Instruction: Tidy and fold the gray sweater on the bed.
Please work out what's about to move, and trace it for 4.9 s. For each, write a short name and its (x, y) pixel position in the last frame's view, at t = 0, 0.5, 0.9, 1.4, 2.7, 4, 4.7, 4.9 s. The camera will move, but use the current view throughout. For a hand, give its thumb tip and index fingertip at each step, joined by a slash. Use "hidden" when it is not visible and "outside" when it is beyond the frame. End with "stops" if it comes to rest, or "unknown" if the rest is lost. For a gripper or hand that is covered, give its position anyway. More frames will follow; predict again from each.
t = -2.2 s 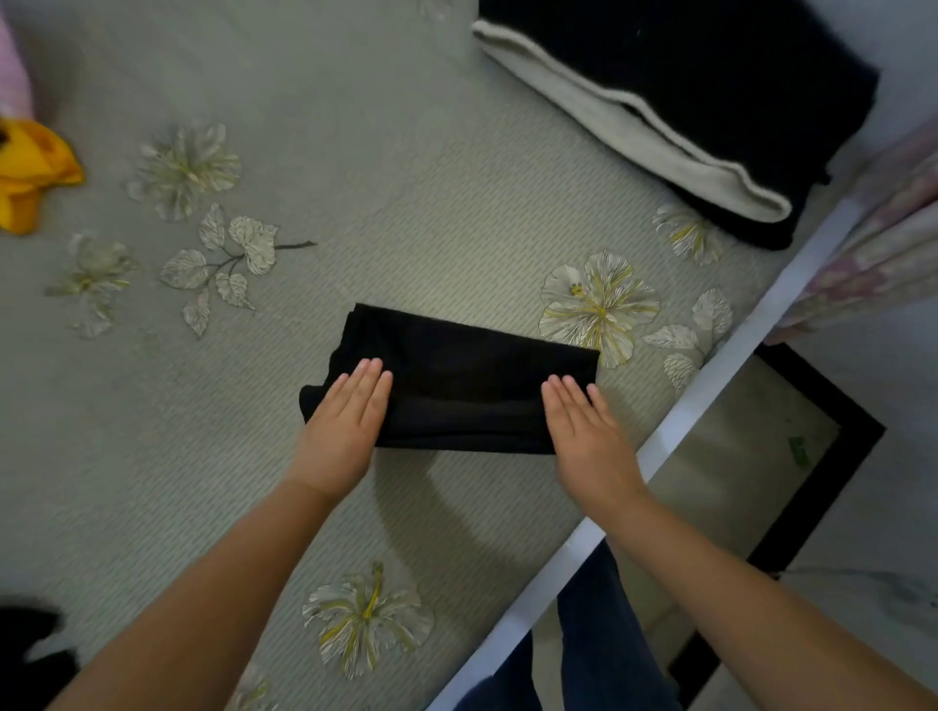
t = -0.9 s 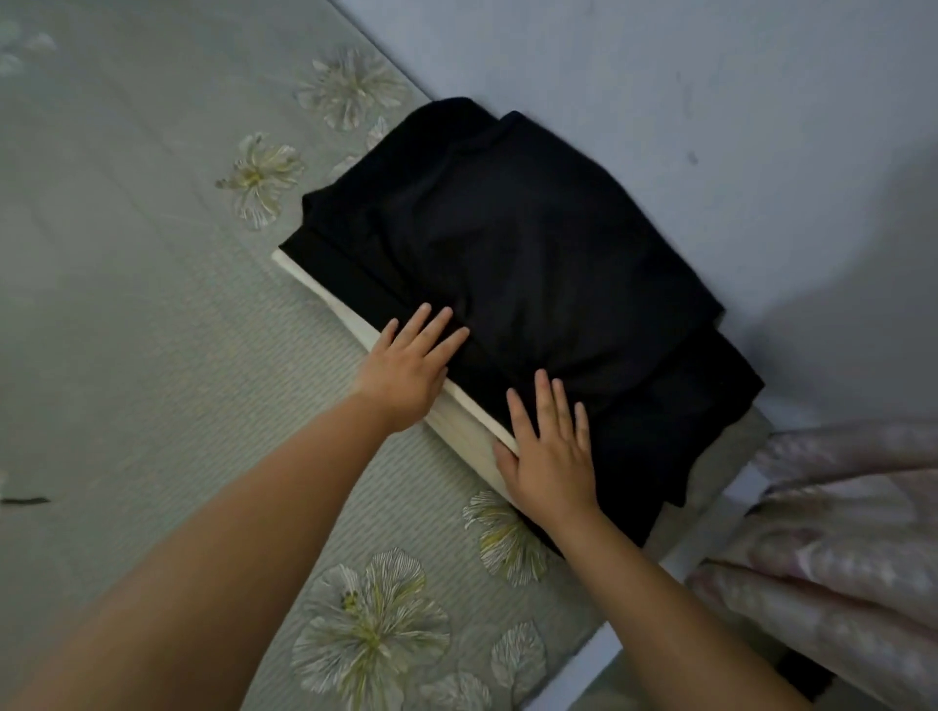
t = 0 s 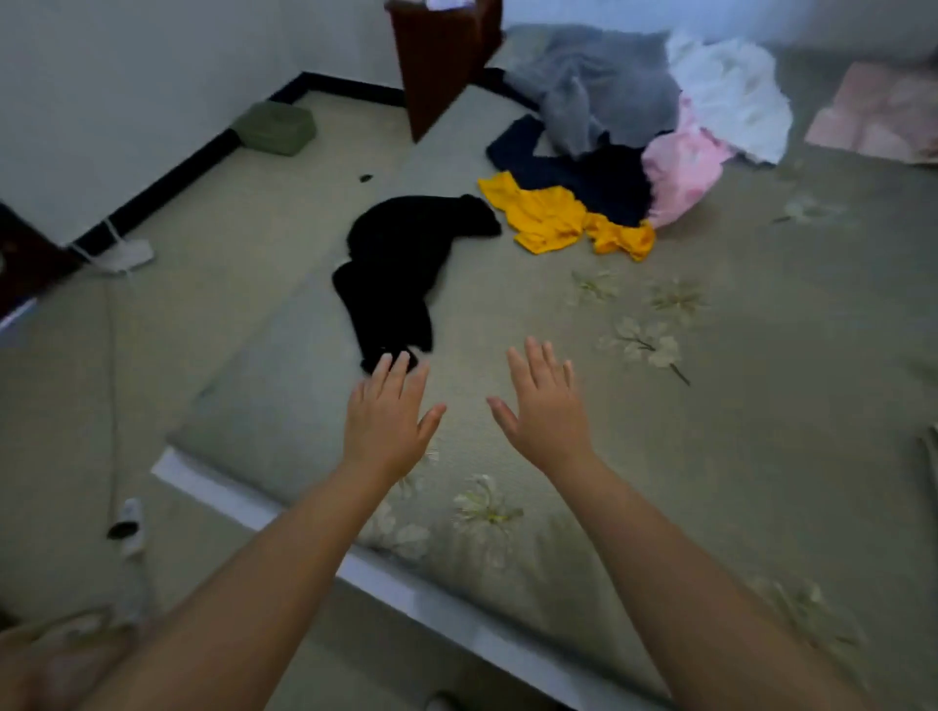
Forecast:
left hand: (439, 401)/(419, 357) (78, 466)/(62, 435) outside outside outside (519, 37)/(531, 40) (547, 44)/(555, 47) (562, 16)/(566, 18)
right hand: (488, 396)/(510, 347) (185, 416)/(197, 370) (19, 328)/(35, 296) outside (351, 8)/outside (520, 63)/(536, 69) (544, 65)/(551, 70) (542, 42)/(550, 50)

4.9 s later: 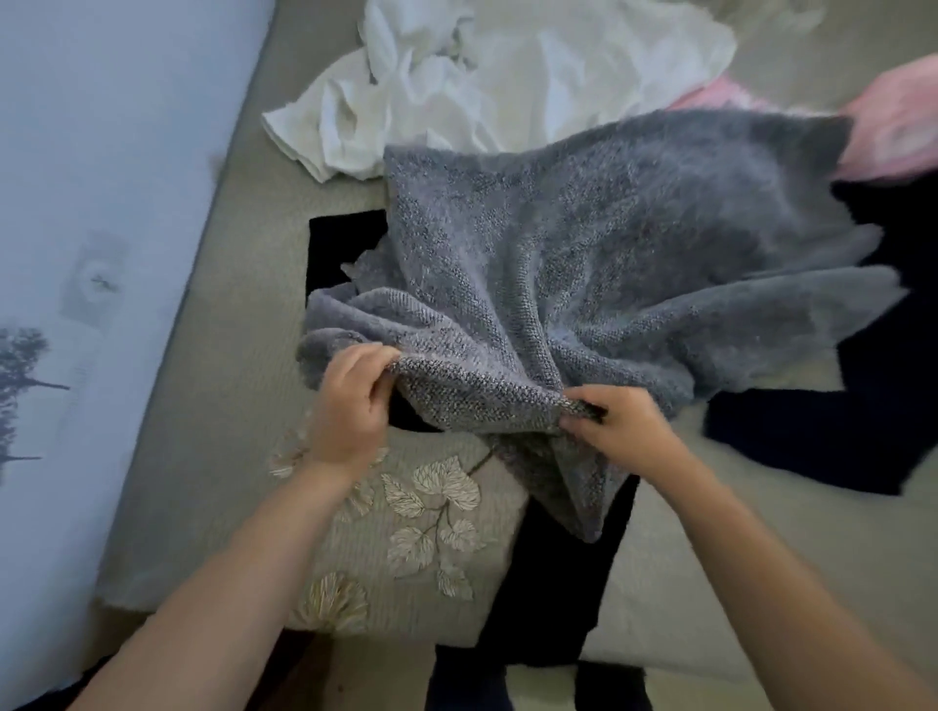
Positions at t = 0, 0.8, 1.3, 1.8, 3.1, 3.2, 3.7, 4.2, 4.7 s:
gray hooded zip sweater: (586, 279) (768, 479) (744, 461) (781, 457) (806, 450) (804, 457) (867, 429) outside (914, 494)
left hand: (386, 370)/(394, 356) outside (920, 489)/(910, 477) outside (895, 495)/(861, 457) (917, 500)/(895, 468) outside unknown
right hand: (556, 416)/(551, 390) outside outside outside outside outside outside unknown

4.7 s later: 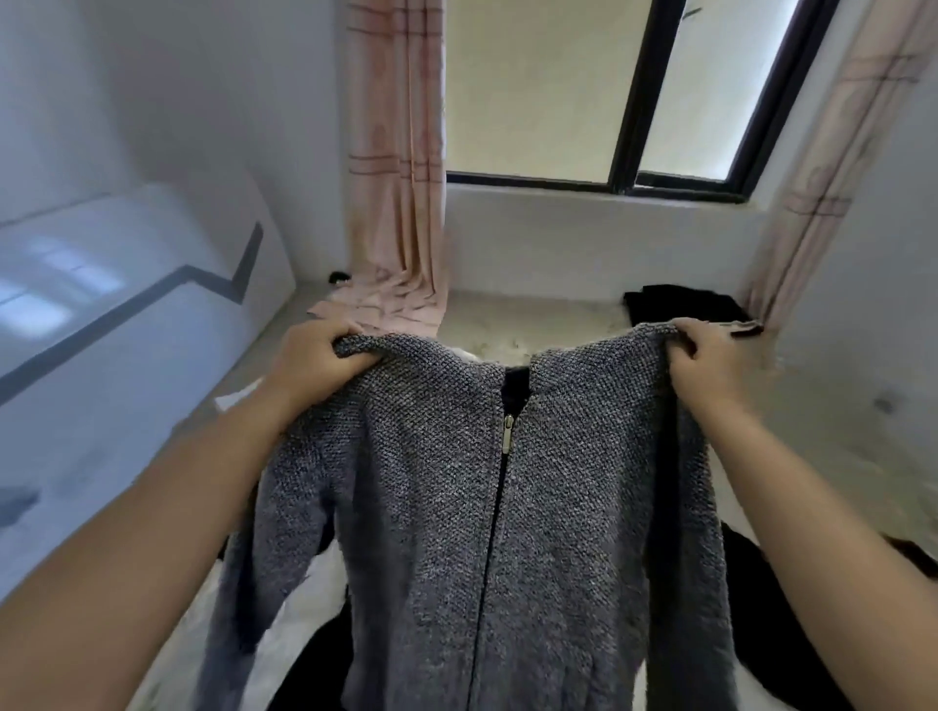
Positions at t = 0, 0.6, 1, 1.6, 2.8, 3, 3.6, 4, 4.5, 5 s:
gray hooded zip sweater: (491, 542) (471, 479) (457, 522) (455, 527) (474, 471) (476, 487) (470, 525) (481, 527) (486, 522) (496, 531)
left hand: (378, 347)/(368, 339) (390, 402)/(378, 403) (417, 536)/(393, 527) (390, 569)/(384, 560) (456, 398)/(452, 399) (446, 423)/(434, 408) (469, 552)/(452, 523) (547, 541)/(530, 506) (521, 572)/(499, 572) (494, 620)/(475, 597)
right hand: (675, 340)/(668, 321) (564, 402)/(560, 397) (509, 528)/(525, 517) (548, 593)/(545, 585) (530, 403)/(532, 400) (533, 429)/(544, 413) (592, 506)/(596, 516) (648, 453)/(652, 455) (566, 601)/(583, 606) (606, 642)/(621, 655)

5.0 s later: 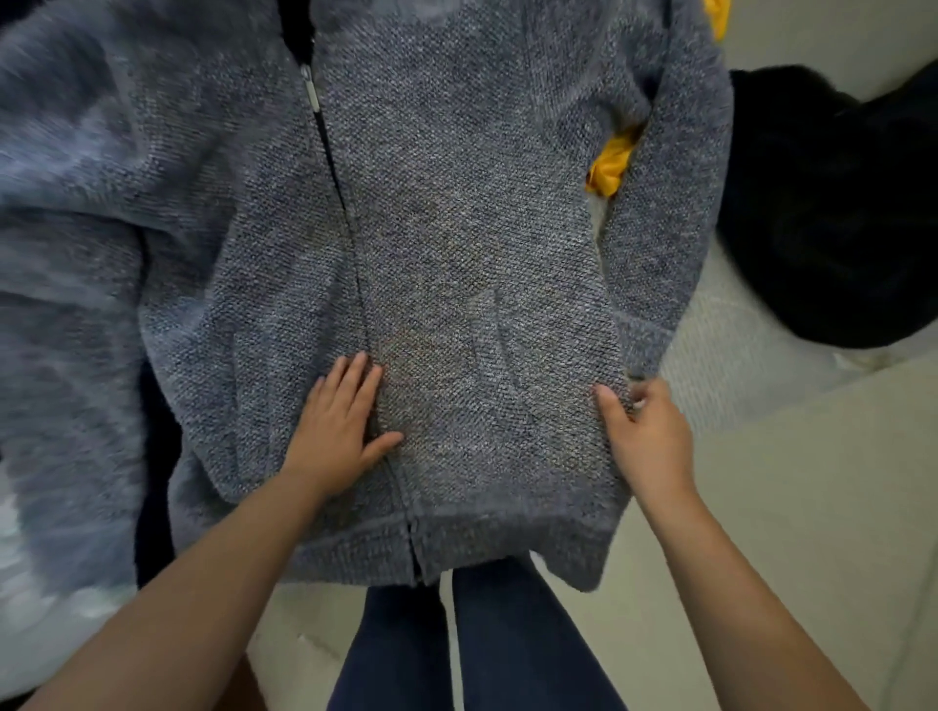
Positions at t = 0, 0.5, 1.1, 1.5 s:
gray hooded zip sweater: (366, 249) (357, 284) (283, 332) (276, 344)
left hand: (411, 424)/(374, 358) (237, 516)/(200, 484) (152, 573)/(154, 617) (192, 602)/(191, 632)
right hand: (600, 382)/(623, 390) (481, 488)/(502, 442) (251, 450)/(148, 443) (255, 478)/(232, 441)

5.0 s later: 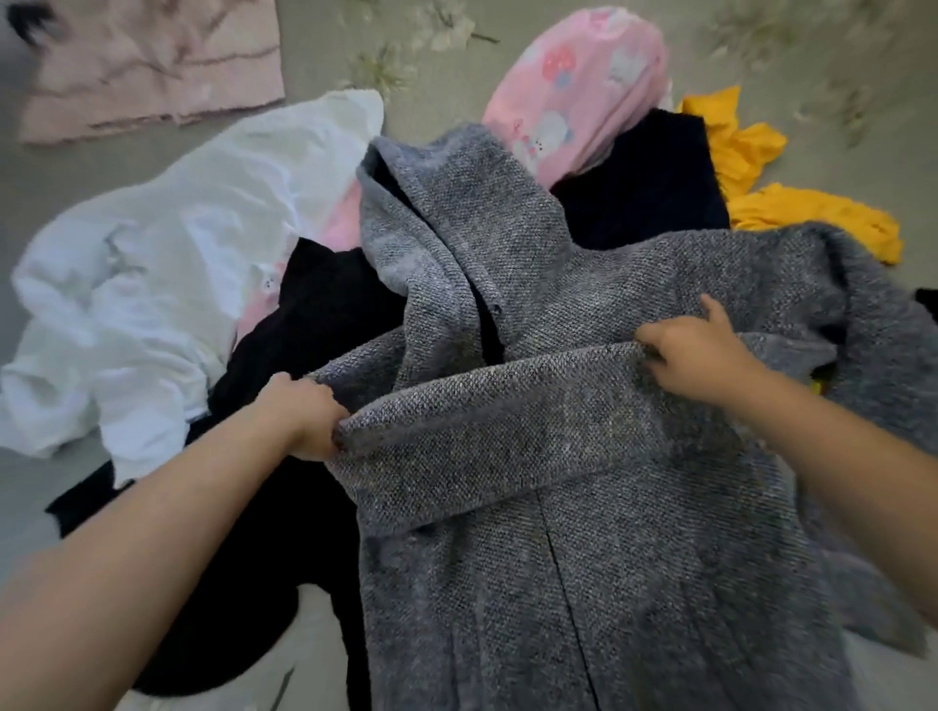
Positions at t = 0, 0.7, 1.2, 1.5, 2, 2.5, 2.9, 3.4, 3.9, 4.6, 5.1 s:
gray hooded zip sweater: (550, 469) (505, 439) (493, 395) (506, 414) (502, 414) (528, 439) (526, 451) (491, 508) (483, 470) (513, 470) (501, 451)
left hand: (345, 436)/(345, 417) (339, 401)/(334, 378) (358, 248)/(358, 250) (389, 278)/(353, 259) (619, 416)/(612, 362) (619, 435)/(602, 383) (599, 451)/(578, 403) (308, 580)/(297, 546) (327, 486)/(263, 483) (377, 510)/(354, 480) (406, 381)/(353, 346)
right hand: (651, 354)/(641, 348) (584, 321)/(577, 291) (515, 160)/(517, 151) (504, 223)/(522, 201) (804, 404)/(902, 370) (780, 517)/(853, 460) (927, 455)/(911, 463) (362, 406)/(367, 426) (565, 456)/(542, 388) (645, 430)/(662, 353) (577, 349)/(591, 329)

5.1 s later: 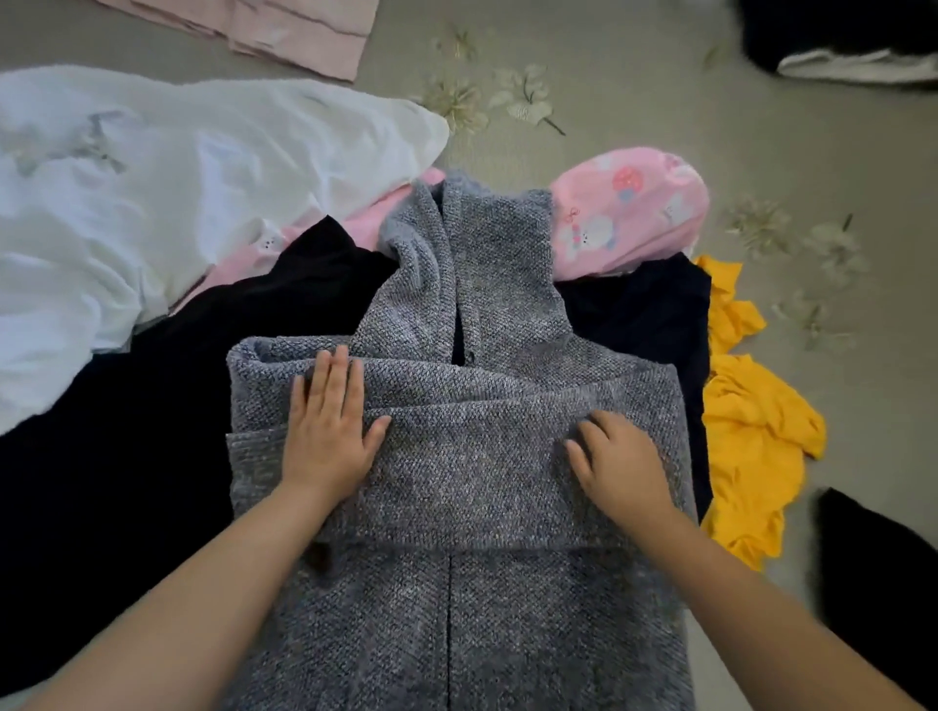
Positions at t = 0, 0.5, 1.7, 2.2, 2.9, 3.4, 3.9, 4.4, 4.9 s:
gray hooded zip sweater: (457, 513) (469, 446) (459, 598) (460, 612) outside (458, 676) outside outside outside
left hand: (394, 406)/(346, 347) (380, 358)/(359, 375) (438, 629)/(446, 560) outside outside outside outside outside outside
right hand: (564, 436)/(576, 420) (477, 198)/(516, 202) (525, 644)/(516, 572) outside outside outside outside outside outside

